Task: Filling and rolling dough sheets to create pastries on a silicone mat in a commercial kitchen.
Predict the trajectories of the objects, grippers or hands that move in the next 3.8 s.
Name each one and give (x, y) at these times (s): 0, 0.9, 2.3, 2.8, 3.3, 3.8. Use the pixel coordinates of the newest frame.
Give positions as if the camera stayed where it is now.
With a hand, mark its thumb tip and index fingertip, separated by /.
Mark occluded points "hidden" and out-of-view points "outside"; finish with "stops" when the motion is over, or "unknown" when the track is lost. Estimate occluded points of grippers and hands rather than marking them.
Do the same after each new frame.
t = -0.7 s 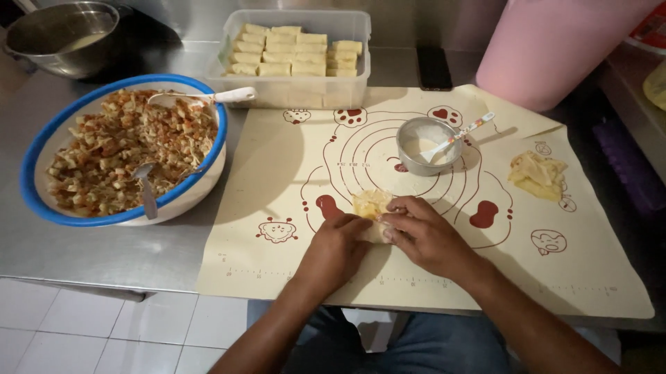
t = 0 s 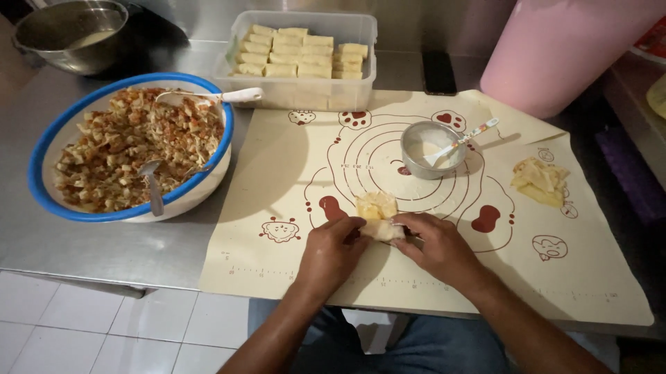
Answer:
pale yellow filled pastry wrapper: (380, 223) (385, 212) (389, 201) (388, 200) (381, 191) (372, 186)
left hand: (362, 239)/(363, 222) (369, 219)/(378, 210) (379, 216)/(386, 192) (376, 212)/(384, 197) (366, 202)/(375, 187) (342, 148)/(347, 133)
right hand: (398, 240)/(394, 218) (394, 221)/(387, 202) (393, 214)/(391, 191) (393, 217)/(388, 188) (389, 201)/(383, 183) (389, 193)/(379, 179)

